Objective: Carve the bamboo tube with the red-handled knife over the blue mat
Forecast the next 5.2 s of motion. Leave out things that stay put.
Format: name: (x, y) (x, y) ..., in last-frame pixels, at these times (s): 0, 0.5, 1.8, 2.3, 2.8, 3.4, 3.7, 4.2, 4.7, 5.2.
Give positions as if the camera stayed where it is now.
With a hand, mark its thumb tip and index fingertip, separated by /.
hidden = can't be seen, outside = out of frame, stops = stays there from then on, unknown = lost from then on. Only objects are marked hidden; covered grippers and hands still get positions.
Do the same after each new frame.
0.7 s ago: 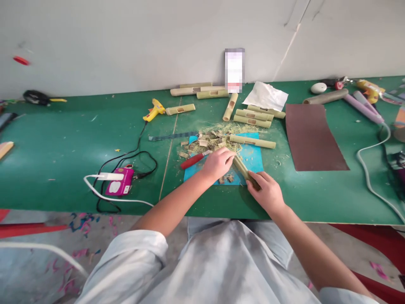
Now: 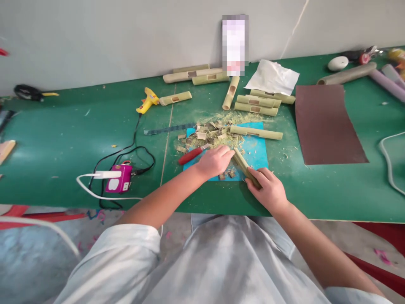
left hand: (231, 159)/(233, 157) (235, 160)/(235, 161) (235, 162)/(234, 161) (238, 166)/(237, 166) (234, 163)/(235, 161) (231, 154)/(234, 152) (231, 153)/(233, 149) (227, 147)/(227, 147) (233, 157)/(235, 158) (234, 155)/(232, 149)

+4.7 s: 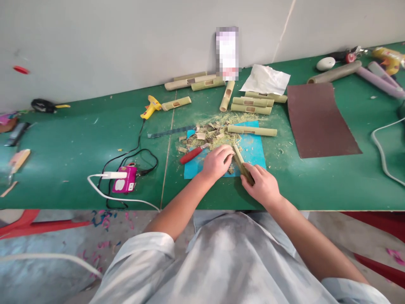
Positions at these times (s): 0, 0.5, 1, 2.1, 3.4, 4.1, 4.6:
left hand: (231, 154)/(234, 155) (233, 152)/(231, 147) (233, 151)/(234, 145) (232, 147)/(232, 146) (235, 145)/(230, 153) stops

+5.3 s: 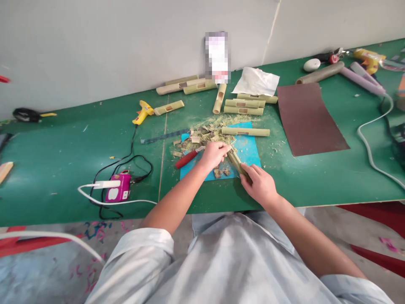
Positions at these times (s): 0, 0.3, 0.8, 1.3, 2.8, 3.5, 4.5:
notched bamboo tube: (238, 165) (237, 165) (241, 166) (240, 164) (228, 184) stops
long dark sandpaper strip: (165, 136) (165, 136) (165, 136) (165, 136) (184, 131) (181, 131) (195, 153)
left hand: (233, 147)/(229, 155) (231, 147)/(230, 154) (235, 152)/(231, 153) (231, 145)/(228, 152) (180, 135)/(182, 132) (180, 136)/(181, 133) (186, 147)/(186, 142)
right hand: (243, 175)/(241, 165) (243, 174)/(240, 165) (244, 174)/(241, 165) (243, 174)/(240, 165) (244, 174)/(243, 165) (244, 176)/(242, 166) (210, 169)/(214, 145)

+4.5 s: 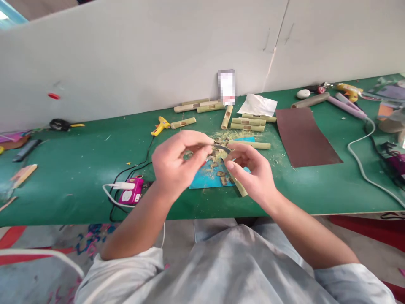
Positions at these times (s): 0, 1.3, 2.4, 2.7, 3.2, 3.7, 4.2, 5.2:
long dark sandpaper strip: (220, 148) (233, 155) (240, 160) (240, 162) (240, 165) stops
left hand: (210, 146)/(211, 143) (232, 152)/(226, 144) (238, 162)/(241, 161) (239, 162)/(236, 170) (238, 165)/(233, 177) (233, 160)/(231, 171) (235, 160)/(230, 168) (230, 156)/(228, 160)
right hand: (225, 164)/(227, 149) (241, 157)/(242, 161) (244, 162)/(245, 167) (244, 162)/(241, 156) (241, 165)/(241, 167) (239, 167)/(241, 166) (240, 169)/(242, 172) (246, 167)/(248, 173)

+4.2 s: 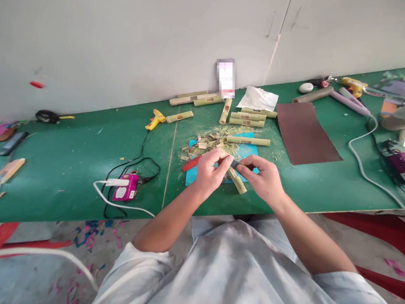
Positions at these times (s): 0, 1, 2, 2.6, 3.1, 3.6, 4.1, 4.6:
notched bamboo tube: (236, 178) (236, 178) (236, 178) (236, 178) (232, 169) (234, 163) (232, 162) (235, 165)
long dark sandpaper strip: (235, 165) (236, 162) (196, 111) (190, 120) stops
small sandpaper piece: hidden hidden (173, 138) (197, 147) (218, 151) (217, 156) stops
left hand: (233, 158)/(228, 167) (228, 154)/(226, 157) (165, 138)/(172, 138) (199, 149)/(198, 142) (216, 155)/(219, 150) (215, 155)/(220, 152) (215, 155)/(220, 151) (221, 156)/(223, 153)
right hand: (238, 167)/(240, 171) (245, 165)/(247, 172) (199, 112)/(194, 113) (233, 164)/(234, 157) (232, 181)/(239, 176) (238, 169)/(242, 165) (234, 167)/(240, 160) (241, 172)/(245, 166)

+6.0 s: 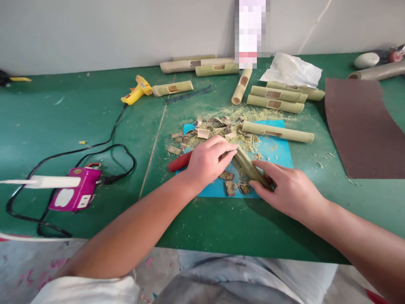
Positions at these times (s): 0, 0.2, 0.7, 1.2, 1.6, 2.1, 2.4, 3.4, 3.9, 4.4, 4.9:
left hand: (235, 150)/(237, 149) (239, 157)/(240, 155) (238, 157)/(242, 152) (237, 157)/(239, 156) (240, 161)/(240, 163) (239, 162)/(241, 162) (239, 161)/(240, 161) (239, 164)/(242, 160) (237, 162)/(238, 162) (237, 163)/(240, 160) (237, 160)/(240, 155)

